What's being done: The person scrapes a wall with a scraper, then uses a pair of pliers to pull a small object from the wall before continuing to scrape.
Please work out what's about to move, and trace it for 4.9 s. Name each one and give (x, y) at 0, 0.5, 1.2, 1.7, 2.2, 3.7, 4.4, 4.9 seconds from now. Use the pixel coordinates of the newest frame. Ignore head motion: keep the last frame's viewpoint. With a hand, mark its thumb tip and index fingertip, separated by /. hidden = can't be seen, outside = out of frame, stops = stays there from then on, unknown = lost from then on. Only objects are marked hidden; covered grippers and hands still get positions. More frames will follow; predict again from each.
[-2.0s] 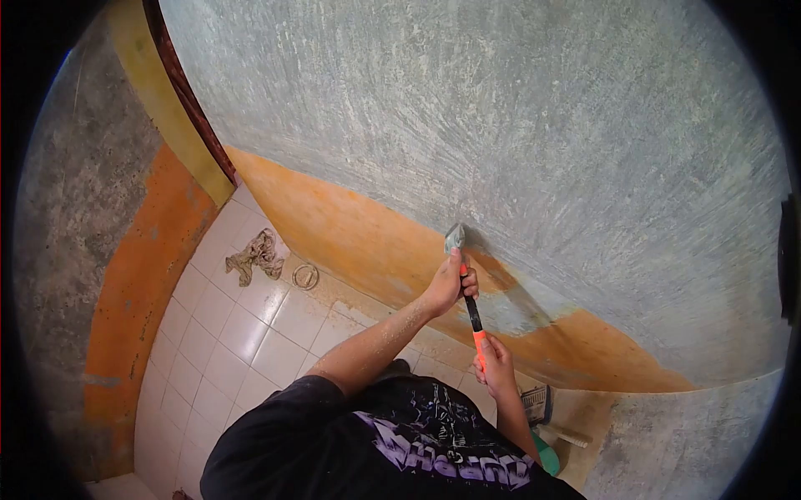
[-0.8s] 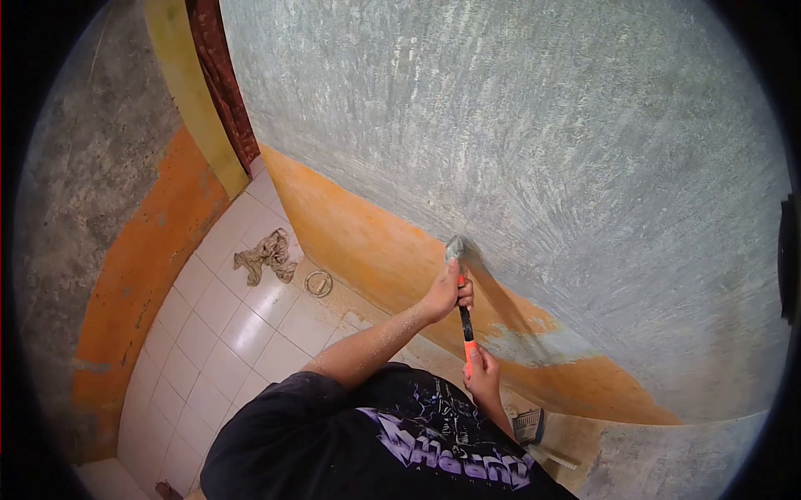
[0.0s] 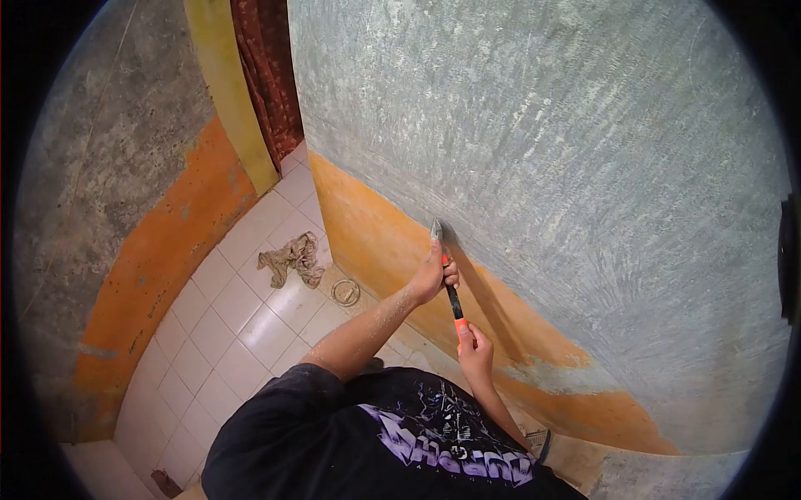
wall scraper with orange and black handle: (451, 290) (437, 284) (449, 298) (428, 283) (401, 263) (349, 240) (427, 426) (502, 470)
left hand: (433, 237)/(446, 261) (421, 230)/(437, 248) (437, 241)/(447, 265) (418, 229)/(427, 253) (393, 209)/(401, 233) (343, 191)/(349, 214) (445, 392)/(444, 412) (534, 442)/(530, 460)
right hand: (462, 328)/(459, 327) (447, 323)/(442, 319) (462, 332)/(447, 332) (439, 319)/(425, 320) (411, 300)/(400, 304) (355, 278)/(349, 284) (408, 453)/(412, 445) (469, 492)/(468, 482)

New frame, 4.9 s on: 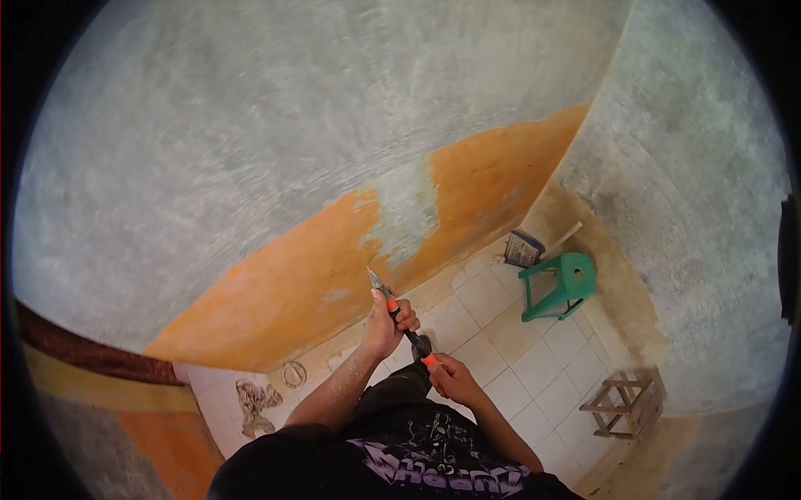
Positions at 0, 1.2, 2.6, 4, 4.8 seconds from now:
wall scraper with orange and black handle: (407, 327) (552, 147) (553, 140) (567, 137) (567, 137)
left hand: (371, 287)/(399, 296) (549, 117)/(557, 131) (553, 115)/(555, 129) (564, 111)/(567, 124) (566, 111)/(567, 125)
right hand: (430, 367)/(424, 361) (555, 172)/(545, 171) (557, 162)/(545, 163) (571, 156)/(559, 156) (572, 156)/(559, 156)

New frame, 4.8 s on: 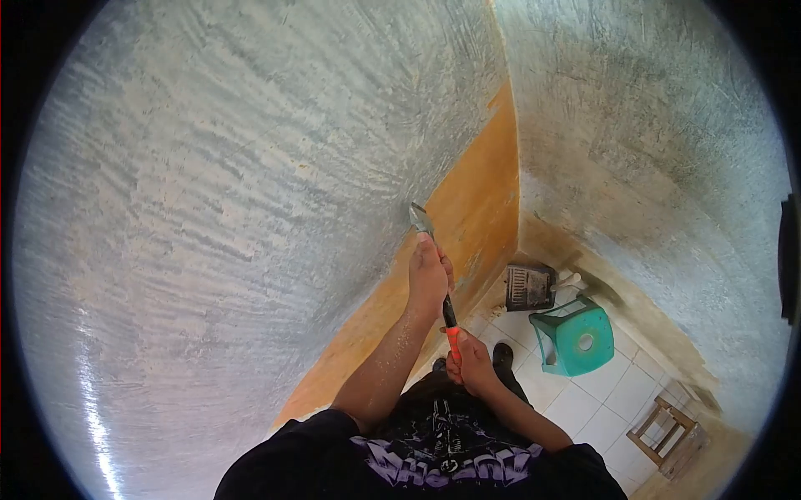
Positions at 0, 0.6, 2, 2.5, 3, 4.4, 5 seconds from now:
wall scraper with orange and black handle: (443, 292) (474, 244) (421, 330) (423, 330) (432, 313) (440, 302) (447, 290)
left hand: (419, 233)/(439, 256) (454, 182)/(470, 208) (416, 272)/(426, 284) (419, 269)/(428, 280) (426, 256)/(436, 267) (432, 243)/(443, 256) (439, 233)/(450, 246)
right hand: (463, 332)/(441, 332) (491, 289)/(468, 290) (437, 365)/(414, 374) (437, 362)/(414, 373) (445, 352)/(421, 361) (453, 342)/(428, 352) (459, 331)/(433, 341)

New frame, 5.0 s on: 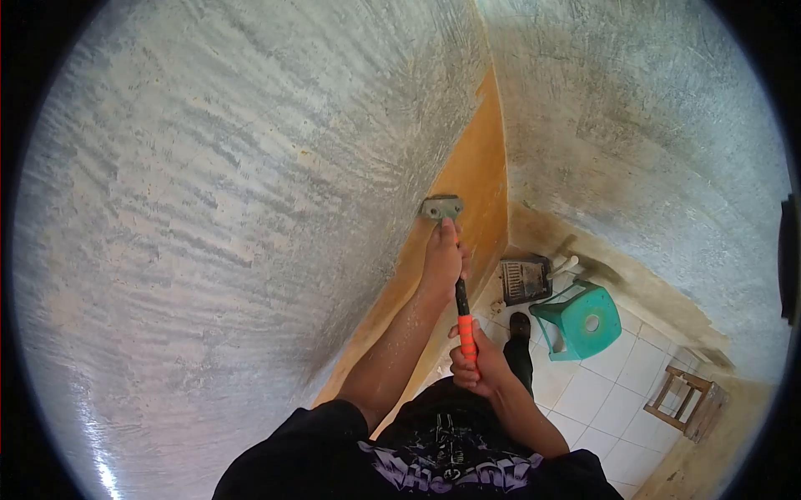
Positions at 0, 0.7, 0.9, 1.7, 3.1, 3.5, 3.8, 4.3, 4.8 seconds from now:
wall scraper with orange and black handle: (459, 282) (466, 266) (465, 281) (483, 267) (454, 296) (458, 286) (463, 279) (467, 279) (472, 266)
left hand: (443, 224)/(456, 237) (450, 207)/(463, 218) (449, 214)/(463, 226) (448, 220)/(472, 227) (419, 245)/(442, 253) (425, 234)/(446, 246) (430, 226)/(450, 237) (433, 222)/(453, 235) (439, 211)/(458, 224)
right hand: (477, 324)/(452, 339) (485, 308)/(459, 322) (487, 316)/(461, 331) (507, 321)/(500, 309) (476, 334)/(468, 321) (480, 329)/(470, 315) (484, 318)/(472, 307) (491, 314)/(477, 303) (495, 304)/(482, 294)

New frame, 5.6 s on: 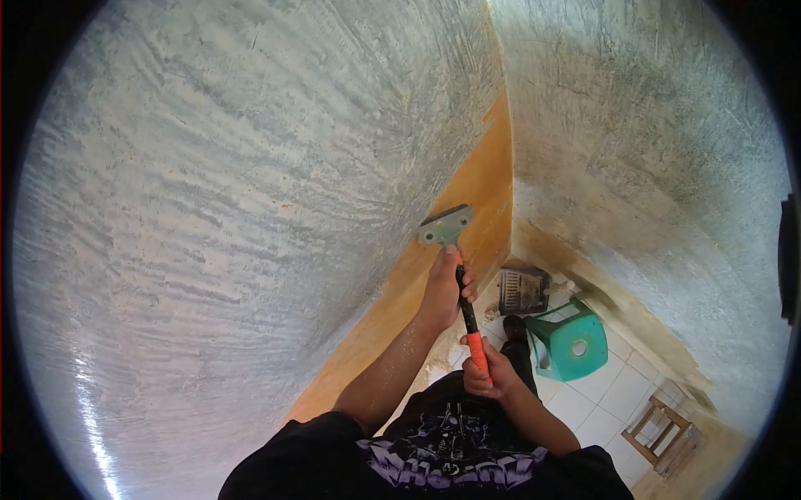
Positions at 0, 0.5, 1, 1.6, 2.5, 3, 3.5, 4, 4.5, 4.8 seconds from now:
wall scraper with orange and black handle: (464, 297) (463, 296) (457, 307) (461, 303) (468, 287) (472, 280) (476, 271) (479, 273) (483, 270) (484, 268)
left hand: (449, 245)/(463, 256) (452, 241)/(461, 250) (447, 250)/(456, 259) (451, 243)/(461, 253) (462, 225)/(468, 235) (465, 217)/(473, 228) (468, 211)/(475, 223) (471, 211)/(478, 223) stops
right hand: (486, 337)/(460, 341) (480, 334)/(455, 342) (477, 338)/(452, 347) (478, 334)/(453, 341) (483, 325)/(459, 333) (487, 316)/(463, 324) (491, 312)/(466, 321) (495, 309)/(472, 321) stops

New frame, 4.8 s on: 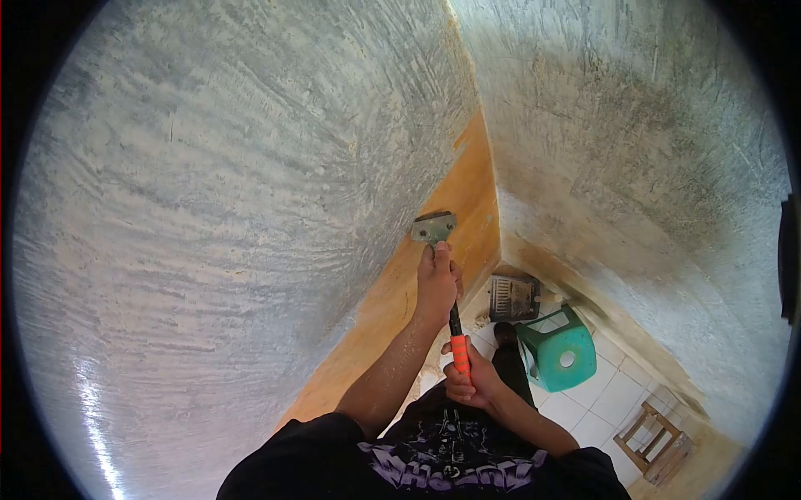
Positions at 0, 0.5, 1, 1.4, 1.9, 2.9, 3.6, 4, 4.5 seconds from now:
wall scraper with orange and black handle: (453, 302) (455, 296) (449, 307) (449, 307) (454, 301) (486, 235) (486, 229) stops
left hand: (442, 242)/(452, 251) (444, 236)/(453, 245) (439, 247)/(450, 254) (436, 248)/(452, 254) (441, 242)/(455, 247) (446, 180)/(480, 191) (449, 176)/(482, 184) (451, 172)/(483, 183) (452, 168)/(484, 176)
right hand: (469, 338)/(444, 351) (472, 333)/(444, 344) (469, 340)/(441, 353) (467, 339)/(440, 352) (473, 334)/(447, 347) (508, 293)/(511, 272) (507, 289)/(510, 270) stops

